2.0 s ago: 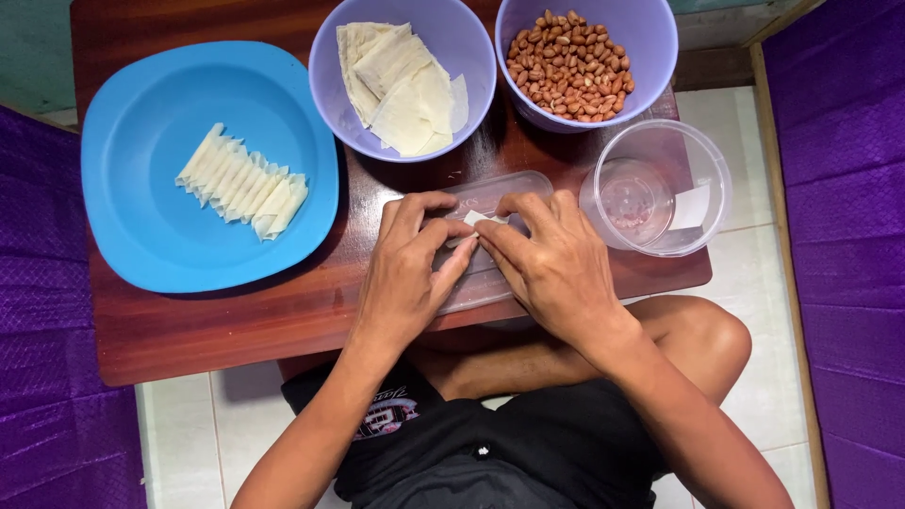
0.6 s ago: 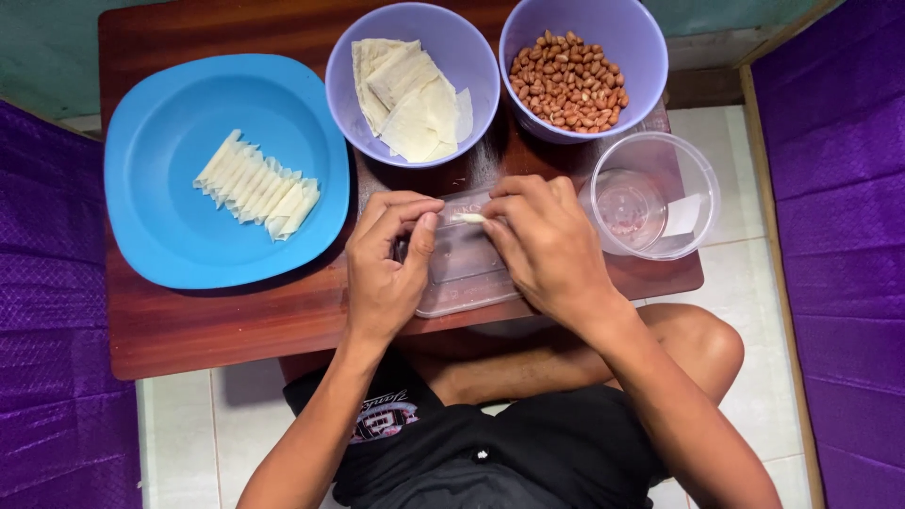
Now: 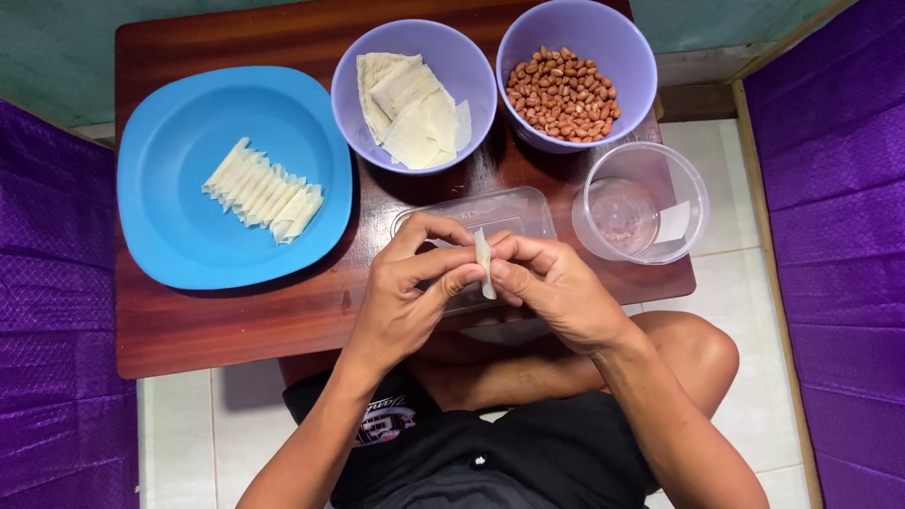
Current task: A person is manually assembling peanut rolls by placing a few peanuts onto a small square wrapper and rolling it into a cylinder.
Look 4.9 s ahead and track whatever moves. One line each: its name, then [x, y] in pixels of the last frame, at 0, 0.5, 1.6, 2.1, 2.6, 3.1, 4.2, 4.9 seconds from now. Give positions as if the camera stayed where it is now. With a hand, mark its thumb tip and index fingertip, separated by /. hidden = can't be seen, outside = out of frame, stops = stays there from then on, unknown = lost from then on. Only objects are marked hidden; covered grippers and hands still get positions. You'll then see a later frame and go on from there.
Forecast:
rolled white peanut wrapper: [484, 263] [476, 253] [479, 272] [481, 263] [478, 264] [485, 256] [519, 260] [488, 282]
left hand: [484, 271]/[491, 257] [485, 266]/[477, 259] [492, 285]/[500, 256] [480, 265]/[484, 249] [473, 260]/[472, 238] [482, 266]/[486, 242] [495, 277]/[495, 270] [491, 285]/[493, 250]
right hand: [492, 262]/[482, 278] [489, 262]/[482, 253] [487, 284]/[478, 286] [486, 272]/[477, 269] [484, 269]/[476, 266] [494, 261]/[483, 255] [520, 265]/[506, 263] [500, 285]/[489, 278]

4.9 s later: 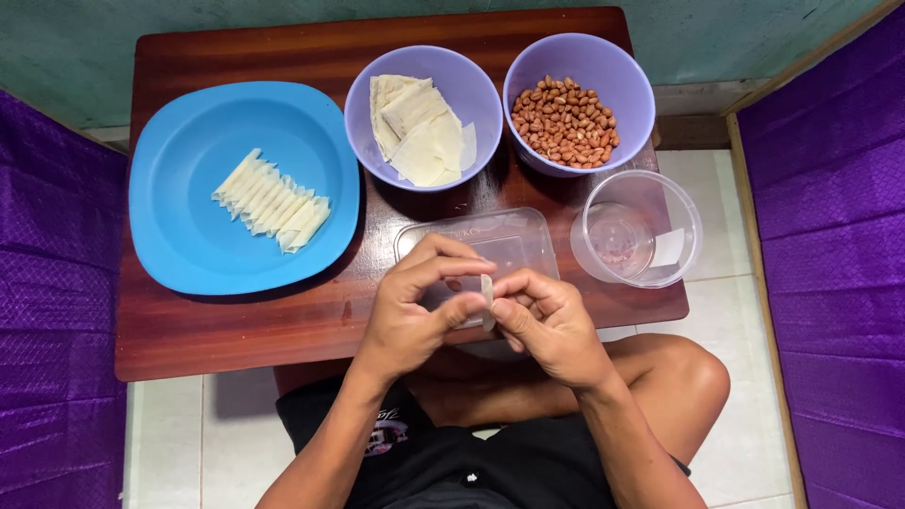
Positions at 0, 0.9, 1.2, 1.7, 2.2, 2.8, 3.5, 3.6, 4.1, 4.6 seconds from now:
rolled white peanut wrapper: [486, 300] [505, 275] [514, 276] [505, 271] [362, 227] [200, 177] [201, 173] stops
left hand: [490, 303]/[493, 269] [497, 293]/[502, 276] [505, 299]/[507, 294] [461, 296]/[465, 291] [138, 166]/[137, 148] [161, 163]/[155, 139] [169, 163]/[163, 139] [170, 164]/[164, 140] [172, 163]/[164, 138] [170, 163]/[175, 141]
right hand: [497, 303]/[487, 297] [513, 279]/[503, 275] [521, 279]/[509, 275] [516, 272]/[506, 267] [282, 213]/[278, 208] [207, 146]/[216, 152] [213, 147]/[221, 152] [219, 146]/[220, 151] [225, 143]/[219, 149] [233, 146]/[224, 148]

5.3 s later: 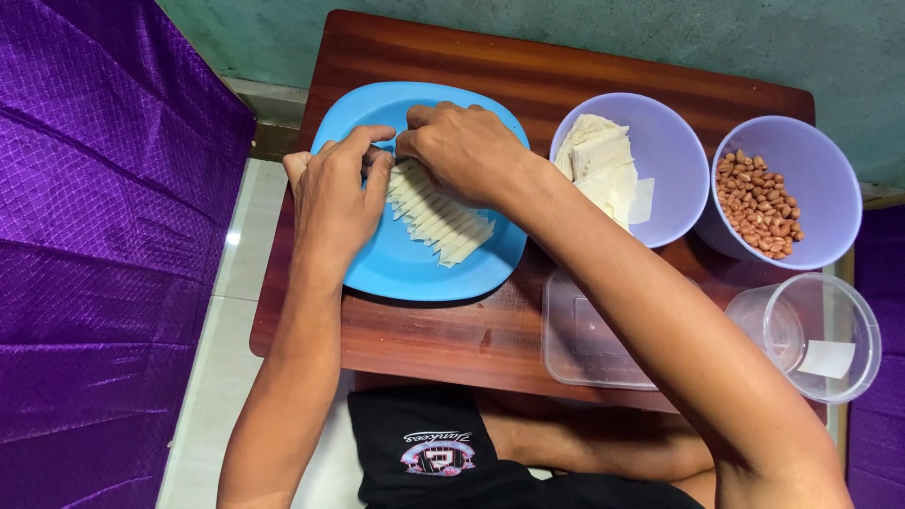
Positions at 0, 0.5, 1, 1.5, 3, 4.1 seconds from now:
rolled white peanut wrapper: [400, 170] [402, 167] [406, 154] [625, 336] [644, 334] [643, 333]
left hand: [382, 158]/[392, 139] [388, 170]/[393, 142] [387, 168]/[387, 129] [606, 340]/[622, 302] [639, 352]/[635, 338] [640, 346]/[628, 343]
right hand: [429, 153]/[415, 152] [432, 151]/[423, 153] [468, 139]/[445, 114] [650, 369]/[653, 326] [650, 354]/[659, 353] [654, 345]/[657, 346]

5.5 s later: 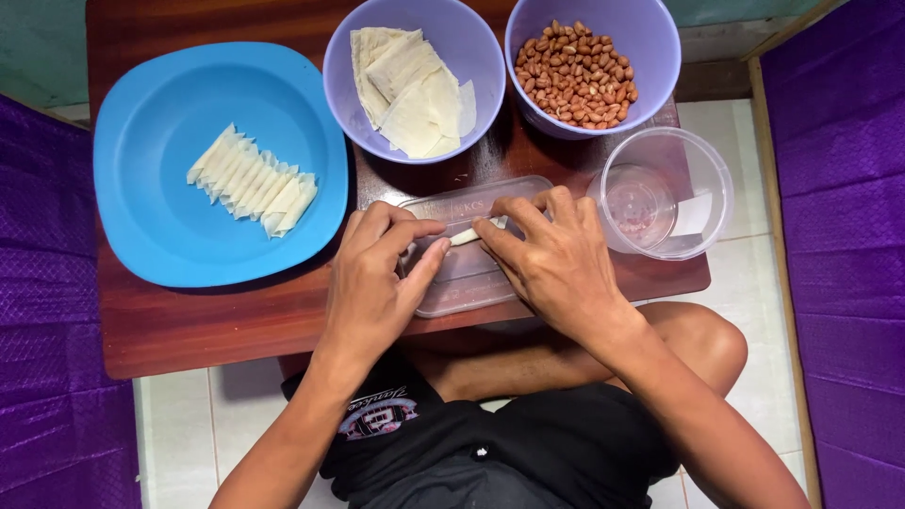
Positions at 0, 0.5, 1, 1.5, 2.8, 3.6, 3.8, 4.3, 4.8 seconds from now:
rolled white peanut wrapper: [475, 232] [476, 235] [470, 248] [442, 246] [224, 136] [220, 134] [222, 133] [229, 151] [229, 151]
left hand: [448, 243]/[443, 233] [468, 267]/[460, 250] [467, 267]/[449, 245] [424, 273]/[423, 262] [143, 151]/[122, 111] [118, 144]/[94, 94] [124, 146]/[105, 96] [105, 136]/[76, 89] [340, 299]/[349, 272]
right hand: [486, 236]/[481, 227] [484, 244]/[465, 243] [476, 261]/[447, 261] [443, 262]/[438, 247] [170, 122]/[186, 112] [183, 112]/[180, 114] [200, 114]/[186, 116] [164, 92]/[176, 100] [389, 261]/[361, 249]

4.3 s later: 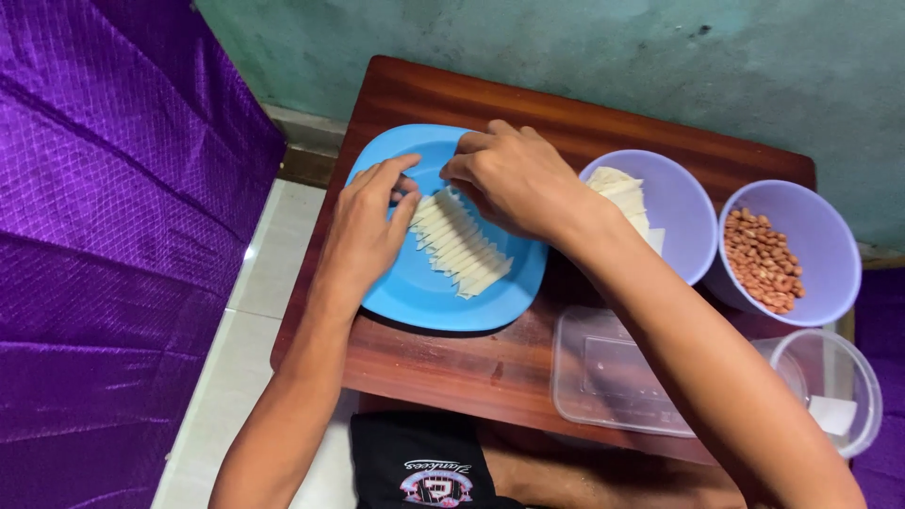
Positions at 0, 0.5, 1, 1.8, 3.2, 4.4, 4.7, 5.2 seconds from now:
flat square white wrapper: [632, 216] [632, 216] [632, 216] [632, 216] [659, 280] [723, 418] [722, 416] [734, 424]
left hand: [414, 195]/[420, 159] [610, 419]/[629, 399] [672, 463]/[672, 424] [693, 403]/[715, 385] [671, 274]/[667, 275] [729, 400]/[726, 417] [728, 404]/[727, 421] [754, 415]/[754, 424]
right hand: [470, 181]/[470, 187] [646, 398]/[632, 381] [619, 427]/[618, 424] [746, 395]/[739, 372] [733, 354]/[750, 312] [734, 416]/[736, 404] [728, 415]/[732, 401] [715, 411]/[717, 403]

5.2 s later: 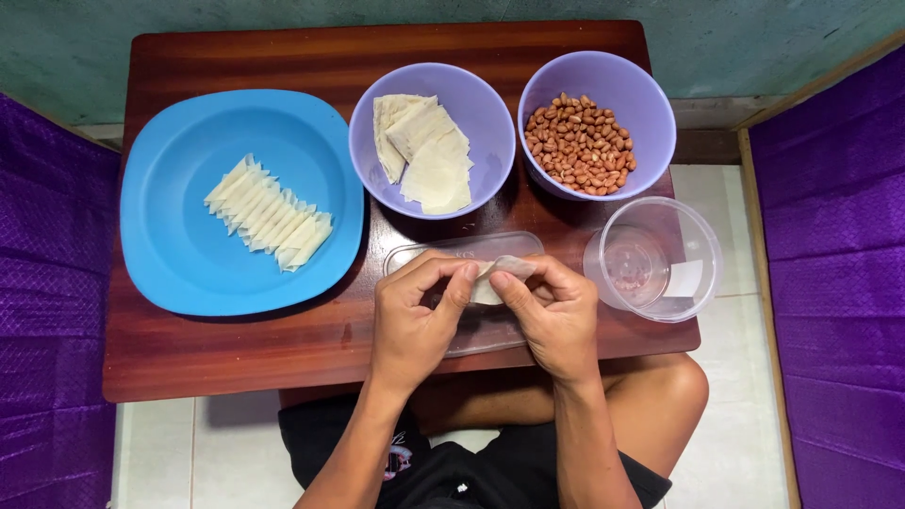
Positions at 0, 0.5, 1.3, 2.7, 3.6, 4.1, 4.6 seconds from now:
left hand: [475, 265]/[487, 273] [468, 263]/[480, 271] [478, 269]/[481, 263] [484, 272]/[476, 249] [489, 278]/[485, 248] [482, 275]/[489, 264] [482, 280]/[478, 257]
right hand: [490, 273]/[494, 265] [489, 273]/[494, 267] [488, 277]/[493, 267] [478, 276]/[486, 254] [483, 275]/[482, 258] [489, 277]/[483, 269] [479, 282]/[488, 247]

